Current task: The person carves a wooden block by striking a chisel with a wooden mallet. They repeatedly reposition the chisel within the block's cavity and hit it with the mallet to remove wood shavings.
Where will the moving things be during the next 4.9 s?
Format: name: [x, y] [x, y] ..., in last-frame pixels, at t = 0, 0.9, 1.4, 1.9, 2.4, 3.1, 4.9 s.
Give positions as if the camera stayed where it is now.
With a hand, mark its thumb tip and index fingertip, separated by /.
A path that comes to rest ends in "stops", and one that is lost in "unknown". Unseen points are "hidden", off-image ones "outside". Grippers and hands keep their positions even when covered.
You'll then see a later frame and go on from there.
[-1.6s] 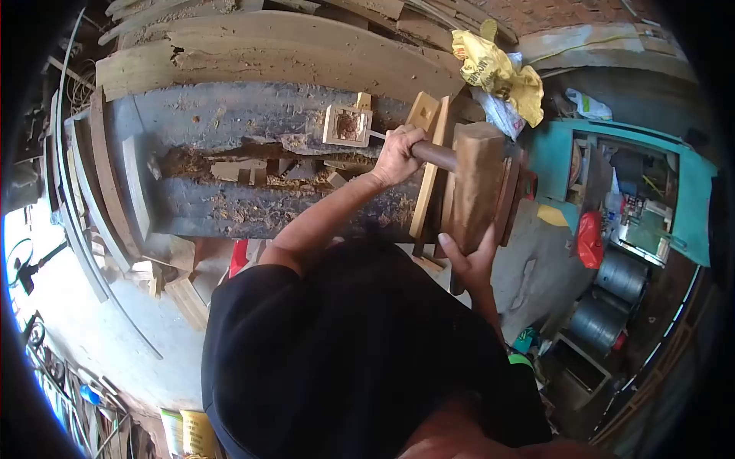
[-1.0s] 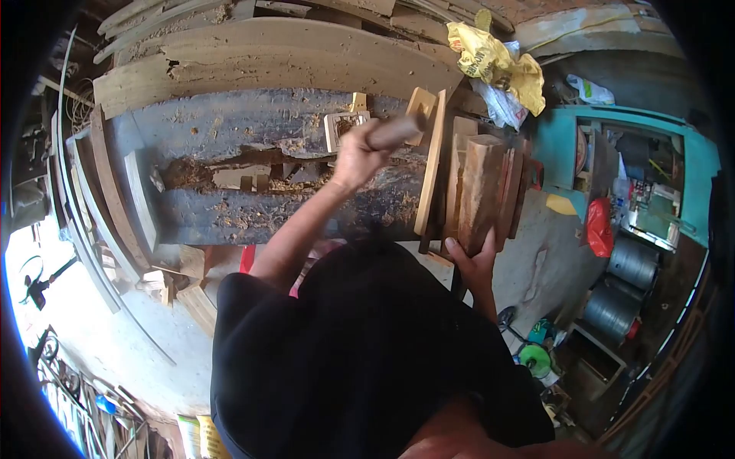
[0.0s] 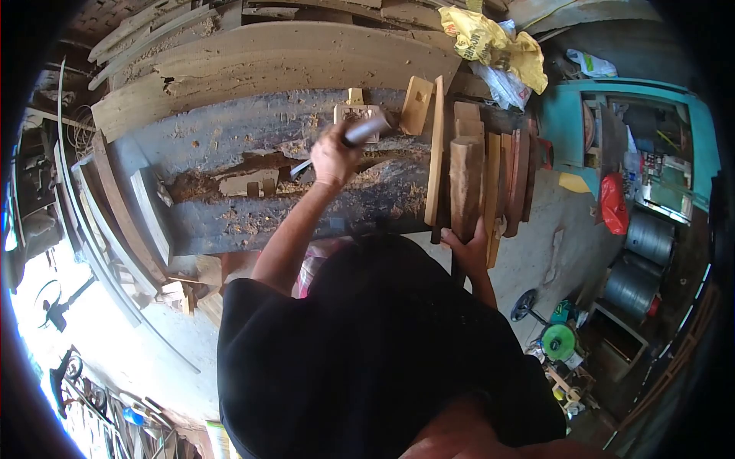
chisel with round wooden handle: [346, 140] [420, 190] [415, 186] [407, 176] [402, 177] [401, 180] [394, 189]
club-shaped wooden mallet: [464, 201] [469, 218] [468, 219] [452, 214] [467, 221] [436, 219] [528, 294]
left hand: [361, 140]/[351, 131] [416, 201]/[427, 181] [411, 195]/[420, 179] [408, 190]/[415, 173] [406, 185]/[409, 171] [402, 190]/[410, 175] [395, 194]/[404, 183]
right hand: [447, 229]/[466, 210] [450, 247]/[468, 229] [447, 248]/[466, 230] [451, 258]/[466, 250] [445, 253]/[478, 236] [431, 259]/[448, 244] [447, 282]/[482, 260]

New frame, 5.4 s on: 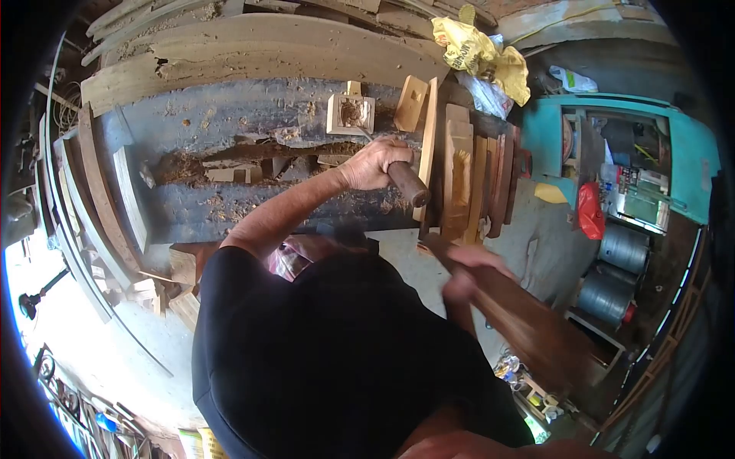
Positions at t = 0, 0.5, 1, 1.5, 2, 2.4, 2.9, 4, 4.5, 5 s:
chisel with round wooden handle: [399, 172] [396, 175] [401, 178] [398, 93] [384, 75] [403, 188] [413, 183] [396, 169] [412, 133] [415, 126]
club-shaped wooden mallet: [519, 316] [441, 212] [462, 227] [436, 216] [413, 212] [414, 237] [421, 236] [463, 235] [447, 234] [448, 223]
left hand: [396, 176]/[408, 165] [392, 176]/[406, 166] [397, 180]/[413, 172] [421, 114]/[417, 102] [416, 87]/[401, 87] [410, 192]/[416, 181] [422, 185]/[427, 175] [398, 173]/[404, 159] [415, 142]/[415, 129] [420, 135]/[417, 120]
right hand: [434, 270]/[441, 242] [419, 237]/[444, 226] [435, 243]/[452, 238] [414, 239]/[436, 227] [401, 240]/[422, 229] [401, 265]/[414, 257] [413, 267]/[422, 257] [433, 252]/[449, 247] [419, 255]/[437, 251] [420, 246]/[440, 241]

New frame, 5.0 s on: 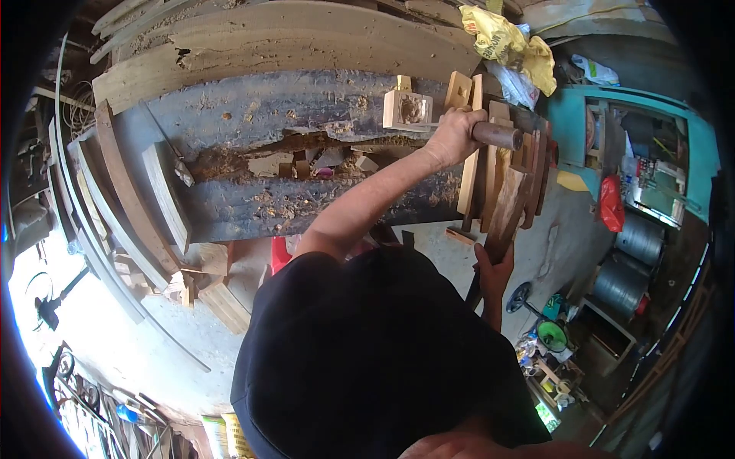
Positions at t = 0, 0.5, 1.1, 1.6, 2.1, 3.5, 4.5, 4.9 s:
chisel with round wooden handle: [479, 132] [465, 156] [458, 164] [471, 121] [468, 155] [452, 158] stops
club-shaped wooden mallet: [503, 224] [546, 231] [494, 215] [545, 249] [541, 244] [487, 215] [512, 232] [510, 229]
left hand: [483, 140]/[481, 126] [465, 164]/[472, 149] [460, 170]/[468, 159] [475, 134]/[477, 125] [467, 159]/[472, 146] [459, 160]/[466, 149] stops
right hand: [479, 245]/[494, 239] [500, 246]/[522, 240] [470, 248]/[490, 233] [496, 257]/[530, 246] [497, 255]/[529, 245] [471, 234]/[493, 229] [478, 249]/[498, 242] [477, 249]/[497, 242]

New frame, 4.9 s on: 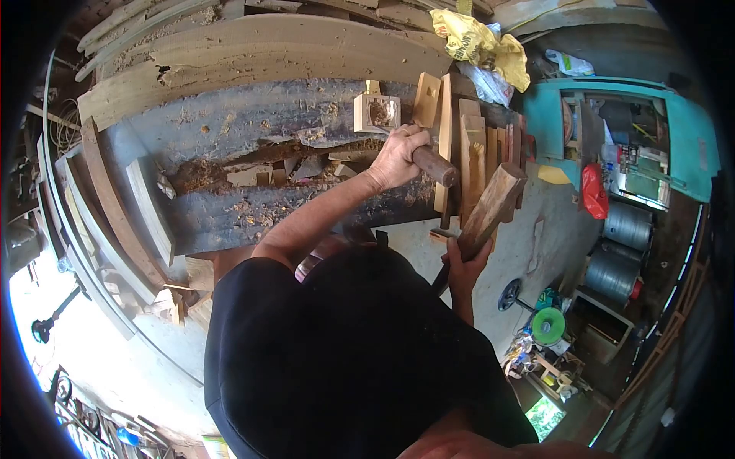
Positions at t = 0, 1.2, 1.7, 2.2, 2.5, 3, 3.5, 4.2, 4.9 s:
chisel with round wooden handle: [421, 156] [421, 156] [436, 146] [424, 153] [420, 160] [414, 171] [415, 163] [419, 161] [410, 64]
club-shaped wooden mallet: [483, 218] [510, 267] [493, 206] [490, 206] [489, 206] [486, 202] [542, 286] [555, 274] [468, 211]
left hand: [424, 159]/[428, 146] [422, 158]/[425, 147] [435, 148]/[438, 136] [427, 157]/[431, 144] [425, 163]/[428, 150] [423, 172]/[423, 160] [425, 168]/[423, 152] [427, 165]/[425, 152] [431, 78]/[421, 67]
right hand: [452, 240]/[472, 233] [451, 241]/[456, 243] [461, 225]/[480, 220] [456, 229]/[475, 222] [454, 229]/[473, 221] [450, 229]/[472, 219] [460, 270]/[463, 260] [491, 244]/[504, 233] [446, 234]/[464, 226]

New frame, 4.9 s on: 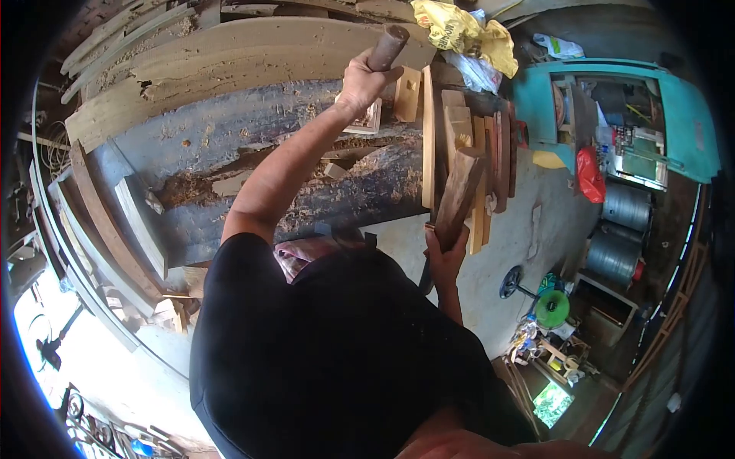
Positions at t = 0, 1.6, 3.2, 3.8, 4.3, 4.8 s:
chisel with round wooden handle: [380, 60] [399, 159] [407, 162] [404, 154] [405, 158] [396, 76]
club-shaped wooden mallet: [452, 207] [447, 200] [473, 199] [546, 290] [490, 247] [466, 213]
left hand: [403, 72]/[392, 62] [417, 161]/[408, 148] [409, 164]/[415, 151] [408, 154]/[409, 143] [407, 155]/[410, 145] [420, 94]/[409, 81]
right hand: [430, 232]/[450, 222] [424, 229]/[447, 217] [444, 233]/[470, 219] [476, 251]/[483, 237] [428, 225]/[455, 212] [437, 233]/[458, 223]

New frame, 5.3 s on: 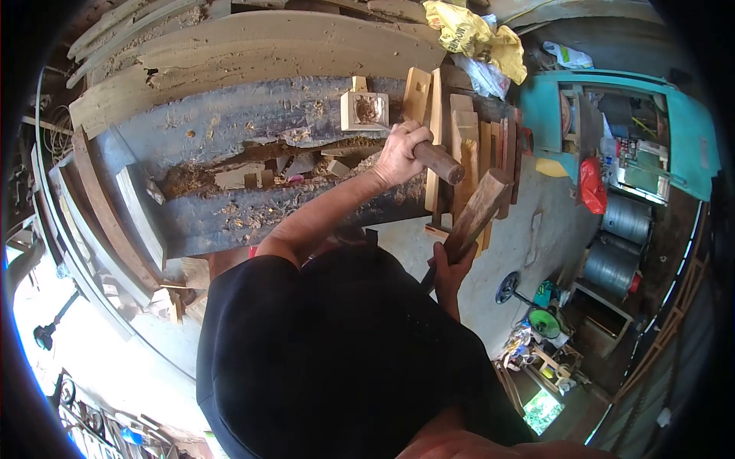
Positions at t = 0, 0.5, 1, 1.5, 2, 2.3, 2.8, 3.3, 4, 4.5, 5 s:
chisel with round wooden handle: [424, 153] [426, 131] [422, 79] [408, 88] [426, 140] [432, 122] [428, 127] [427, 136] [420, 138] [422, 155] [425, 120]
club-shaped wooden mallet: [470, 223] [478, 212] [492, 183] [573, 184] [526, 190] [522, 188] [475, 174] [518, 184] [458, 193] [502, 203] [497, 201]
left hand: [433, 153]/[428, 142] [430, 133]/[429, 126] [436, 92]/[428, 83] [427, 97]/[421, 81] [428, 140]/[429, 131] [435, 126]/[432, 117] [429, 129]/[429, 118] [427, 141]/[427, 127] [421, 145]/[424, 135] [420, 149]/[423, 144] [435, 130]/[427, 121]
right hand: [439, 243]/[459, 236] [446, 232]/[466, 225] [463, 205]/[483, 197] [511, 192]/[559, 175] [486, 207]/[513, 195] [488, 204]/[509, 195] [459, 212]/[486, 192] [476, 212]/[501, 198] [435, 215]/[467, 198] [463, 222]/[487, 205] [458, 224]/[481, 207]

